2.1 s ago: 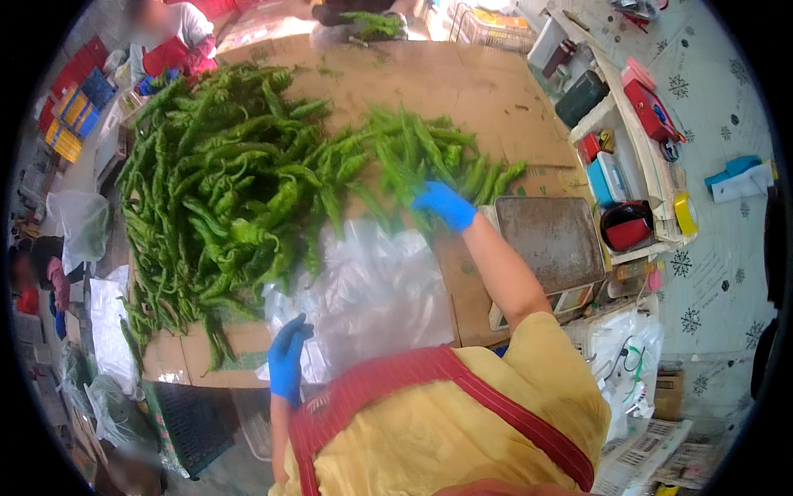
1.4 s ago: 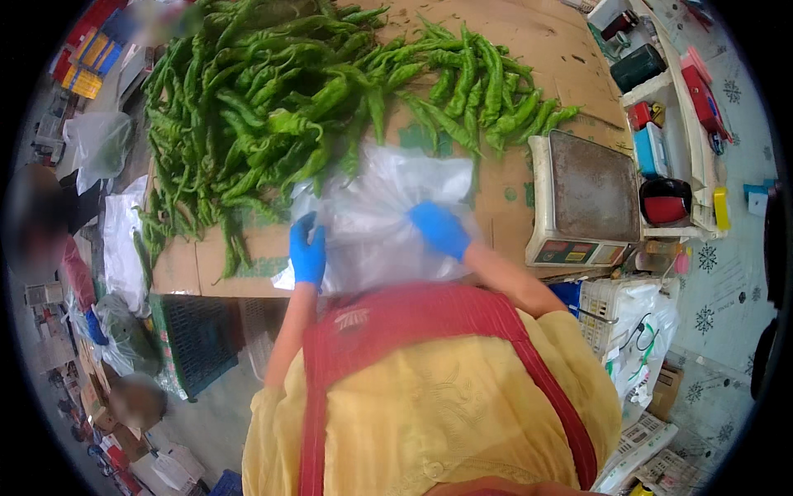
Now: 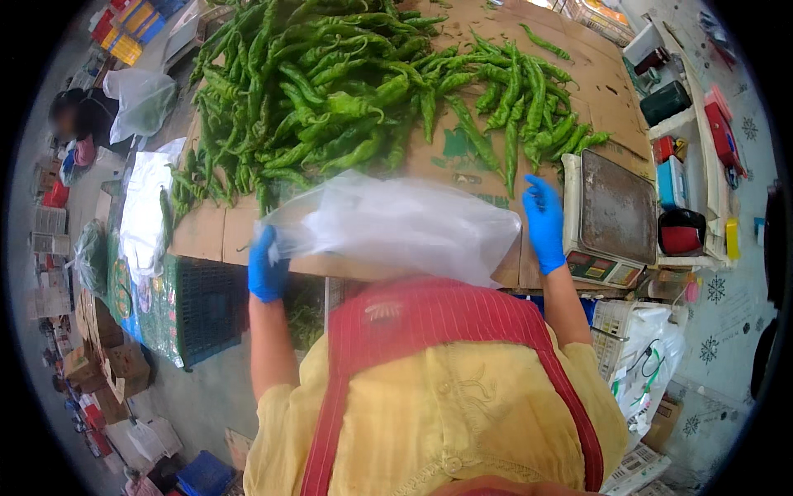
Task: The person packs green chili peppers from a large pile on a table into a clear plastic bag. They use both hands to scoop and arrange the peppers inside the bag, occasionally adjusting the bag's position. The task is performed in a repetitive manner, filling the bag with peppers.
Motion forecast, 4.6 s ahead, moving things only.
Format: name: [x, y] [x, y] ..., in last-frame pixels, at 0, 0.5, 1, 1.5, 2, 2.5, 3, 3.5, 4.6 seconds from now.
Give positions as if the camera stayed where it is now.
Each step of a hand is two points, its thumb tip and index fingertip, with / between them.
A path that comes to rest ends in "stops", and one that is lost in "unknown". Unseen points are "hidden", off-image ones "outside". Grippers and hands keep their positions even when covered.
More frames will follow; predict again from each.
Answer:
clear plastic bag: [390, 229] [466, 146] [429, 180] [424, 190] [424, 200] [393, 239] [427, 233] [447, 225] [430, 221]
left hand: [269, 229]/[278, 217] [285, 223]/[289, 213] [372, 211]/[332, 152] [302, 222]/[271, 186] [317, 234]/[324, 219] [245, 212]/[267, 196] [303, 185]/[320, 178] [390, 219]/[390, 209] [401, 234]/[407, 228]
right hand: [518, 200]/[515, 188] [526, 157]/[513, 134] [444, 185]/[434, 158] [556, 161]/[525, 150] [563, 139]/[556, 132] [491, 260]/[483, 250] [491, 256]/[484, 250] [476, 152]/[482, 145] [414, 132]/[425, 134]

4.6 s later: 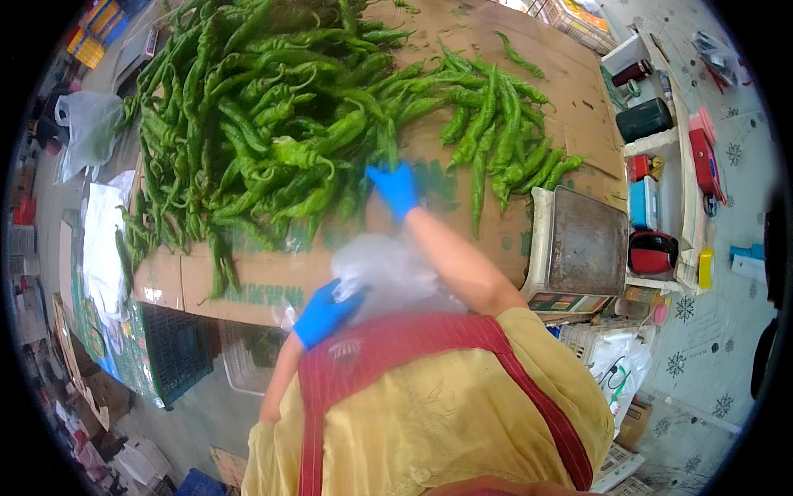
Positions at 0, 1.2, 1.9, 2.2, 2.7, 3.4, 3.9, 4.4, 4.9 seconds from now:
clear plastic bag: [390, 279] [365, 261] [389, 277] [396, 276] [395, 281] [387, 279] [394, 280] [378, 269] [377, 264]
handful of green chili peppers: hidden hidden [451, 157] [487, 153] [377, 283] [377, 270] [359, 269] stops
left hand: [361, 296]/[366, 285] [341, 264]/[341, 245] [321, 290]/[326, 266] [313, 285]/[322, 267] [306, 268]/[324, 254] [287, 256]/[315, 247] [293, 288]/[304, 281] [243, 286]/[266, 267] [284, 288]/[302, 267]
right hand: [371, 165]/[383, 165] [374, 122]/[378, 121] [458, 170]/[441, 148] [498, 169]/[482, 125] [407, 310]/[386, 289] [403, 286]/[392, 267] [487, 261]/[474, 253] [515, 210]/[513, 181] [481, 153]/[512, 143]

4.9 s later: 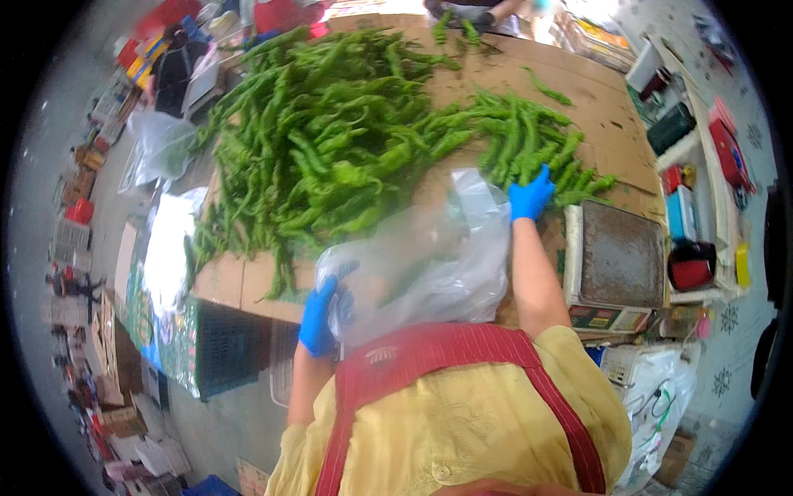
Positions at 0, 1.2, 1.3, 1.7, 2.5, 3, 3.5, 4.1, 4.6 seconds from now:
clear plastic bag: [415, 267] [412, 277] [411, 278] [406, 277] [407, 272] [424, 286] [446, 296] [447, 286] [449, 288]
handful of green chili peppers: [535, 161] [511, 155] [492, 155] [428, 177] [397, 248] [446, 274] hidden hidden hidden
handful of green chili peppers: hidden hidden hidden hidden hidden hidden hidden [493, 183] [487, 215]
left hand: [332, 277]/[351, 266] [347, 292]/[349, 264] [341, 290]/[348, 269] [341, 290]/[347, 266] [330, 262]/[348, 245] [296, 281]/[309, 258] [338, 279]/[355, 260] [336, 271]/[352, 260] [336, 279]/[355, 267]
right hand: [516, 179]/[543, 167] [498, 194]/[495, 144] [476, 197]/[473, 144] [423, 186]/[413, 171] [415, 278]/[396, 258] [513, 295]/[497, 250] [521, 208]/[512, 207] [511, 199]/[513, 198] [537, 257]/[536, 250]

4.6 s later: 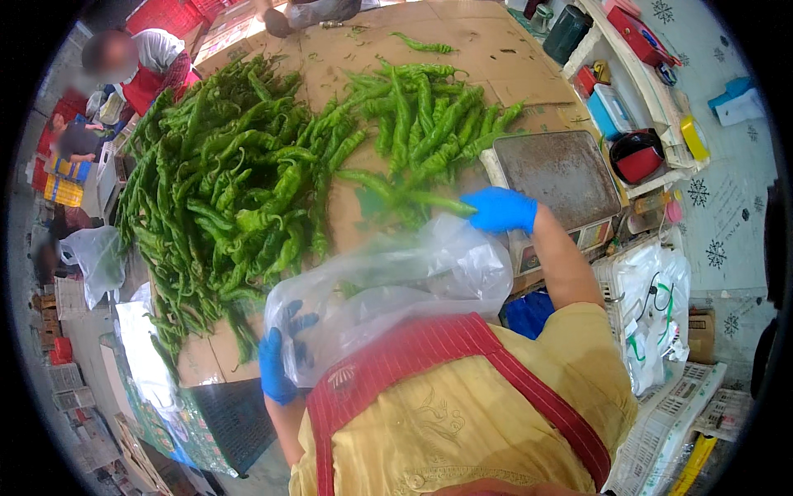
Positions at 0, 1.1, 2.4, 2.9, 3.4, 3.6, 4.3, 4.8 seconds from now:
clear plastic bag: [387, 291] [368, 309] [352, 298] [352, 298] [360, 310] [351, 308] [376, 305] [383, 286]
handful of green chili peppers: [403, 198] [372, 189] [343, 244] [339, 221] [318, 266] [360, 299] [401, 300] [394, 281]
left hand: [274, 330]/[293, 306] [281, 340]/[293, 310] [234, 253]/[221, 222] [243, 265]/[215, 235] [268, 307]/[278, 299] [245, 333]/[258, 310] [249, 331]/[252, 315] [258, 341]/[270, 317]
right hand: [469, 220]/[467, 212] [394, 222]/[397, 179] [393, 284]/[345, 263] [386, 258]/[364, 211] [359, 314]/[309, 274] [407, 299]/[367, 280] [472, 310]/[452, 292] [464, 121]/[452, 110]

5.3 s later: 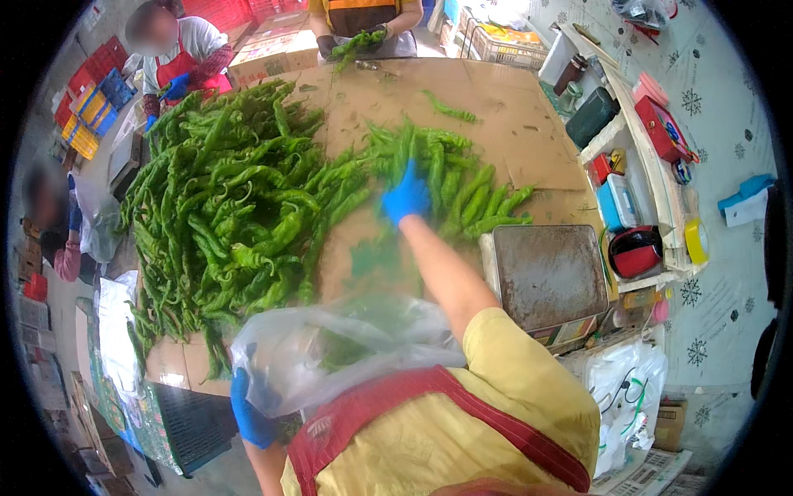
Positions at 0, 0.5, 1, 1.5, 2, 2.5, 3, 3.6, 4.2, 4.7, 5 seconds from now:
clear plastic bag: [347, 350] [356, 356] [342, 357] [333, 363] [321, 362] [334, 358] [336, 354] [344, 353] [318, 356] [316, 349] [333, 348]
handful of green chili peppers: [409, 159] [392, 176] [274, 337] [474, 285] [345, 329] [347, 349] [355, 353] [355, 353] hidden hidden hidden
handful of green chili peppers: hidden hidden hidden hidden hidden hidden hidden [434, 210] [454, 152] [425, 159] [419, 182]
left hand: [238, 368]/[249, 349] [257, 362]/[271, 339] [294, 343]/[290, 323] [259, 382]/[256, 344] [264, 375]/[262, 337] [241, 373]/[246, 347] [260, 386]/[260, 349] [264, 383]/[264, 346] [262, 382]/[270, 350] [260, 376]/[270, 352] [255, 375]/[267, 344]
right hand: [391, 193]/[417, 163] [406, 226]/[387, 177] [333, 388]/[301, 329] [430, 364]/[382, 282] [341, 355]/[314, 314] [387, 355]/[361, 334] [401, 252]/[418, 236] [461, 222]/[452, 205] [459, 185]/[456, 170] [404, 188]/[433, 170] [404, 209]/[403, 192]

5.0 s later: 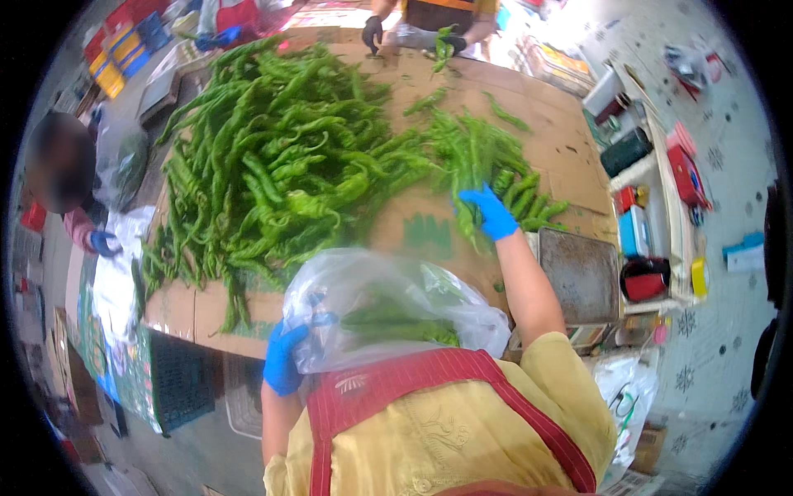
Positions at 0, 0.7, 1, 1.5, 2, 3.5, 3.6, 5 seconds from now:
clear plastic bag: [390, 310] [379, 325] [376, 337] [366, 337] [378, 342] [410, 304] [411, 304] [402, 306]
handful of green chili peppers: [471, 174] [366, 307] [379, 316] [382, 317] [399, 315] [399, 315] [399, 315] hidden
handful of green chili peppers: hidden hidden hidden hidden hidden [518, 180] [518, 179] [416, 299]
left hand: [304, 328]/[314, 298] [283, 320]/[312, 300] [258, 324]/[274, 295] [232, 335]/[245, 304] [205, 307]/[210, 274] [274, 308]/[297, 293] [275, 308]/[298, 292] [254, 317]/[277, 300]
right hand: [463, 194]/[461, 179] [408, 336]/[372, 295] [434, 331]/[401, 309] [428, 335]/[422, 302] [499, 348]/[514, 309] [548, 164]/[516, 154] [548, 161]/[516, 149] [503, 201]/[510, 203]

